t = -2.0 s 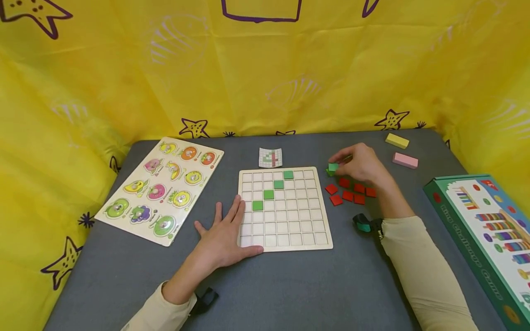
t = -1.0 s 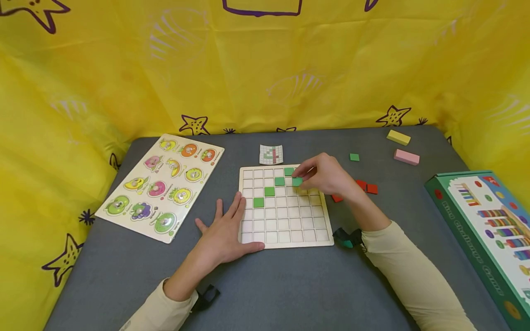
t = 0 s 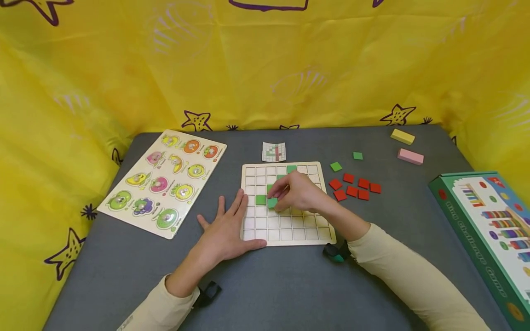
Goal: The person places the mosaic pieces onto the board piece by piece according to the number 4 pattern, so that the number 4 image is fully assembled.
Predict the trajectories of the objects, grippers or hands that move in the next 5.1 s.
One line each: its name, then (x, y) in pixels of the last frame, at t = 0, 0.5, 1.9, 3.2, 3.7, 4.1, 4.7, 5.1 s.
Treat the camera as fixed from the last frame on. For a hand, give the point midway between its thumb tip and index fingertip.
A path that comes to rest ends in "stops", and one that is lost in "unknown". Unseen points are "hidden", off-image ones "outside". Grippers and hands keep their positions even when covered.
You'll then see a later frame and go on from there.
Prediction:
teal-green square mosaic tile: (272, 202) (260, 209) stops
right hand: (270, 206) (261, 213) (262, 208) (324, 163) (333, 167) stops

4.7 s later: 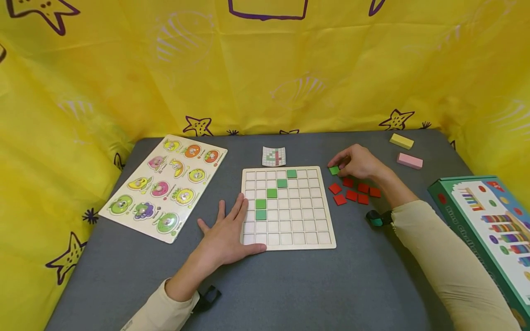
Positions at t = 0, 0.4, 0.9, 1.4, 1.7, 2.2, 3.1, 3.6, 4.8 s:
bright green square mosaic tile: (335, 170) (334, 169) (333, 169) (326, 171) (322, 174) (313, 179) (290, 194) (279, 204) (272, 213)
right hand: (332, 171) (332, 170) (332, 170) (324, 172) (320, 175) (311, 180) (288, 197) (274, 207) (271, 217)

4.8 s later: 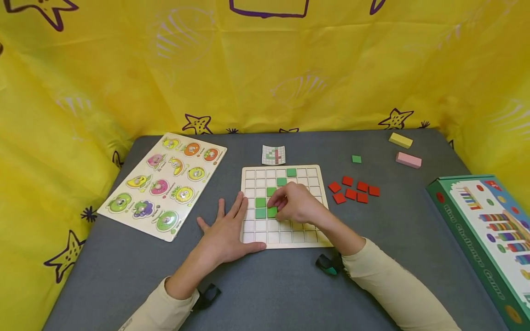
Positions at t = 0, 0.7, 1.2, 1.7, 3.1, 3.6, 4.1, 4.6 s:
right hand: (271, 215) (272, 216) (278, 203) (301, 177) (353, 157) stops

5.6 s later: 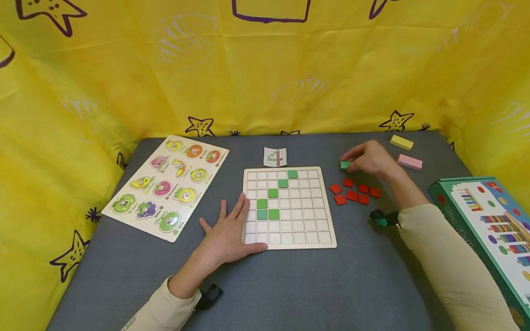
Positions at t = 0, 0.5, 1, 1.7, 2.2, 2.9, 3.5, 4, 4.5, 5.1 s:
green square mosaic tile: (344, 165) (335, 171) (321, 179) (304, 192) (293, 202) (287, 211) stops
right hand: (343, 164) (333, 173) (319, 181) (301, 193) (290, 205) (286, 213) stops

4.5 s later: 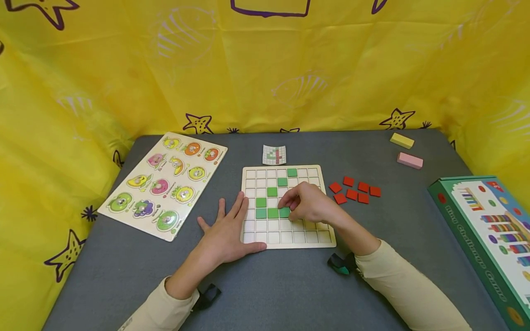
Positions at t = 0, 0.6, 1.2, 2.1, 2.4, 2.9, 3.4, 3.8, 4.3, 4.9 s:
right hand: (285, 216) (284, 215) (284, 215) (312, 181) (324, 176) (331, 181) (334, 187) stops

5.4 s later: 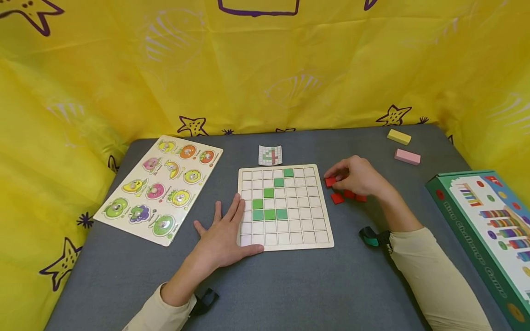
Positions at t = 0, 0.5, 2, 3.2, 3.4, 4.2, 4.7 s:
red square mosaic tile: (330, 181) (329, 180) (294, 180) (289, 181) stops
right hand: (328, 182) (325, 181) (292, 182) (288, 183) (288, 183) (288, 183) (293, 178)

